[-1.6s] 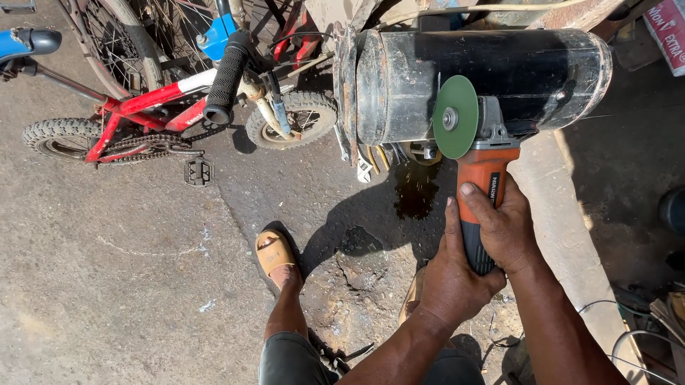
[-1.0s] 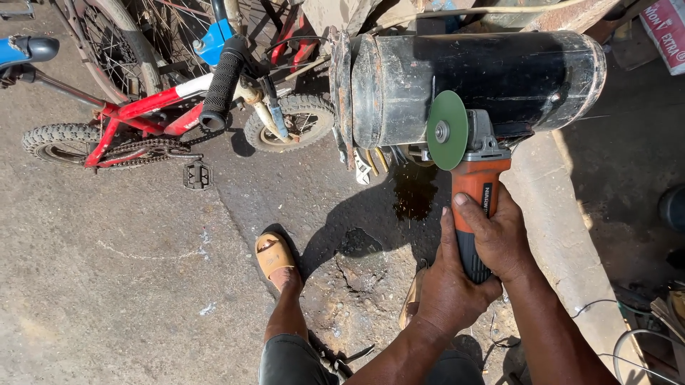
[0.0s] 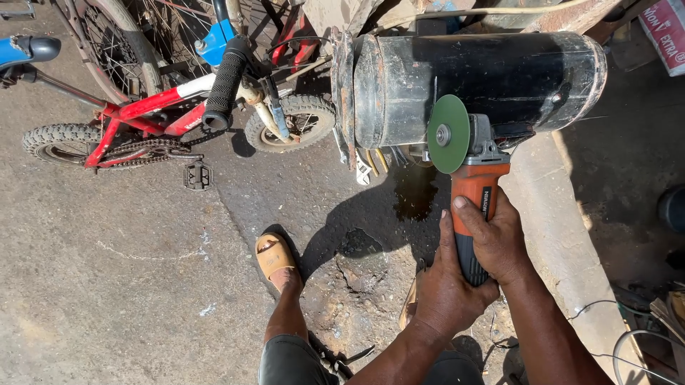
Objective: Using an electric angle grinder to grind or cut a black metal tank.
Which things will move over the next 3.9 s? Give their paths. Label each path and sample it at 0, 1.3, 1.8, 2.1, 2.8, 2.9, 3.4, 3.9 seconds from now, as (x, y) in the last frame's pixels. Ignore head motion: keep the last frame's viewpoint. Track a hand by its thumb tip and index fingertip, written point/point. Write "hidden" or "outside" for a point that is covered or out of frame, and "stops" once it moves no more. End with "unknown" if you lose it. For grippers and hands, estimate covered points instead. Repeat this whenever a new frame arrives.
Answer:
orange angle grinder with green disc: (474, 185) (472, 189) (471, 193) (470, 193) (469, 196) (467, 195) (469, 233) (469, 231)
left hand: (493, 283)/(440, 214) (489, 285)/(438, 216) (488, 287)/(437, 218) (485, 287)/(436, 217) (483, 288)/(433, 219) (482, 288)/(433, 219) (477, 316)/(442, 256) (382, 106)/(338, 69)
right hand: (462, 201)/(460, 189) (459, 205)/(459, 192) (457, 208)/(458, 195) (457, 208)/(458, 196) (454, 212)/(456, 199) (454, 211)/(455, 198) (442, 261)/(455, 250) (446, 259)/(458, 242)

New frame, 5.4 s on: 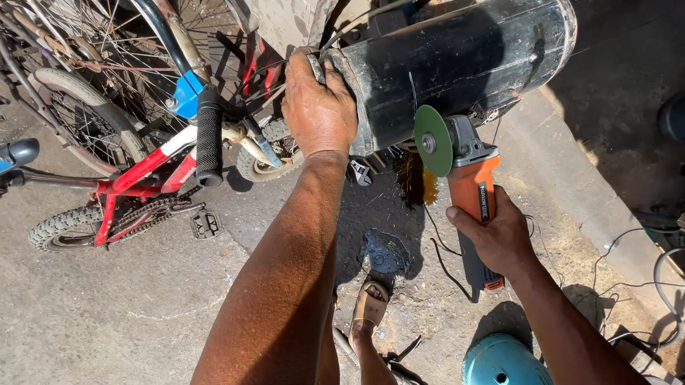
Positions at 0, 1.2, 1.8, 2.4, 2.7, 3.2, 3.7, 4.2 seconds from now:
orange angle grinder with green disc: (471, 189) (471, 188) (468, 194) (471, 188) (473, 183) (470, 189) (474, 175) (473, 183)
right hand: (453, 212)/(468, 208) (451, 212)/(466, 203) (451, 218)/(464, 202) (452, 213)/(466, 200) (453, 209)/(468, 200) (452, 215)/(465, 203) (454, 201)/(468, 190) (454, 210)/(468, 201)

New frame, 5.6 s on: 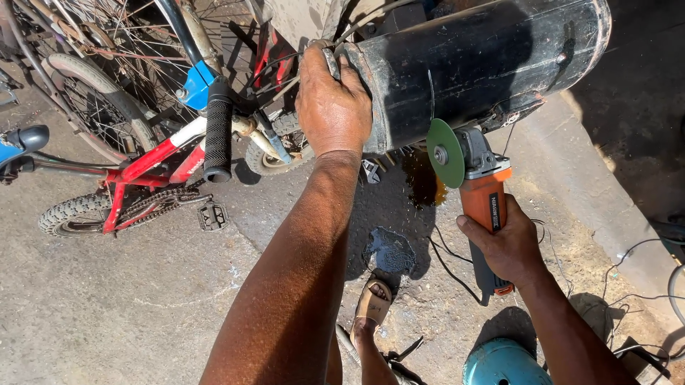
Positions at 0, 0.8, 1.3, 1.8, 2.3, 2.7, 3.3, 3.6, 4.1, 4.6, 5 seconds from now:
orange angle grinder with green disc: (482, 199) (487, 184) (489, 181) (485, 192) (489, 179) (486, 187) (488, 180) (484, 190) (486, 189) (480, 199) (480, 197)
right hand: (463, 223)/(476, 210) (466, 209)/(480, 197) (467, 207)/(482, 194) (464, 218)/(477, 205) (467, 205)/(481, 190) (465, 212)/(478, 197) (465, 206)/(479, 195) (463, 215)/(478, 202) (464, 214)/(480, 203) (461, 222)/(473, 208) (460, 221)/(472, 206)

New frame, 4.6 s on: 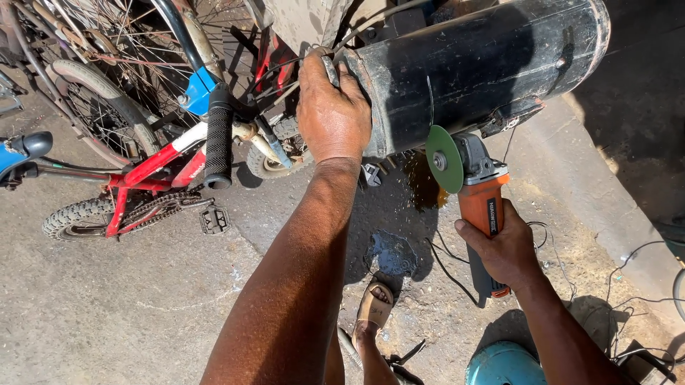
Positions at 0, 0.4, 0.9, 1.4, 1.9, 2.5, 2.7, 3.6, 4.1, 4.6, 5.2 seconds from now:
orange angle grinder with green disc: (479, 203) (480, 201) (480, 201) (488, 181) (492, 171) (479, 201) (478, 204) (476, 205) (489, 182) (484, 197) (493, 167)
right hand: (461, 226)/(473, 211) (460, 225)/(472, 210) (460, 224)/(472, 210) (467, 208)/(481, 194) (468, 197)/(481, 178) (460, 225)/(472, 209) (460, 227)/(471, 213) (458, 227)/(470, 214) (467, 208)/(481, 194) (465, 222)/(477, 206) (472, 194)/(483, 175)

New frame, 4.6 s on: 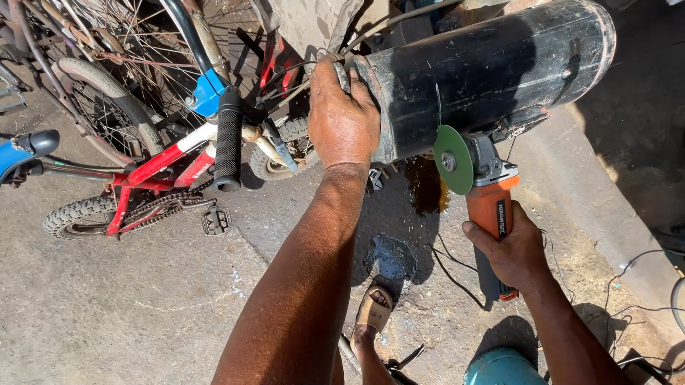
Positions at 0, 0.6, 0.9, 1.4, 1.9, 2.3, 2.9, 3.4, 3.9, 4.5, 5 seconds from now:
orange angle grinder with green disc: (488, 204) (499, 175) (500, 162) (491, 199) (482, 213) (502, 189) (514, 148) (515, 166) (545, 187) (545, 180) (531, 168)
black cylindrical metal tank: (475, 79) (474, 81) (474, 81) (474, 80) (475, 81) (475, 81) (467, 53) (474, 45) (479, 35) (477, 38) (479, 11)
left hand: (352, 73)/(336, 61) (352, 73)/(337, 62) (353, 72)/(337, 61) (352, 74)/(336, 61) (352, 73)/(335, 60) (352, 74)/(339, 63) (350, 72)/(343, 57) (354, 74)/(347, 65) (393, 50)/(400, 24) (396, 70)/(403, 39) (371, 60)/(367, 50)
right hand: (469, 229)/(481, 213) (477, 201)/(488, 182) (477, 191)/(490, 171) (469, 224)/(484, 213) (467, 236)/(479, 224) (481, 217)/(500, 205) (503, 170)/(515, 172) (511, 192)/(513, 180) (539, 201)/(537, 187) (544, 196)/(540, 184) (530, 183)/(526, 170)

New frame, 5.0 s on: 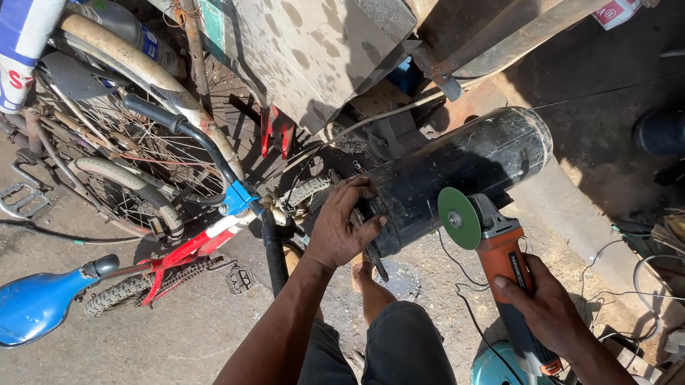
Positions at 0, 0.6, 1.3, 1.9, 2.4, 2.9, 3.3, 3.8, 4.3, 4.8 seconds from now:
orange angle grinder with green disc: (502, 260) (547, 299) (504, 267) (495, 262) (495, 250) (489, 231) (486, 222) (494, 249) (488, 223) (497, 247)
left hand: (383, 219)/(375, 196) (438, 191)/(447, 159) (374, 210)/(374, 200) (374, 211)/(369, 210) (366, 214)/(367, 201) stops
right hand: (503, 279)/(499, 256) (548, 312)/(545, 289) (508, 286)/(502, 261) (499, 282)/(493, 261) (498, 273)/(491, 248) (491, 253)/(486, 233) (487, 245)/(484, 230) (496, 272)/(492, 246) (488, 246)/(486, 235) (495, 269)/(493, 248)

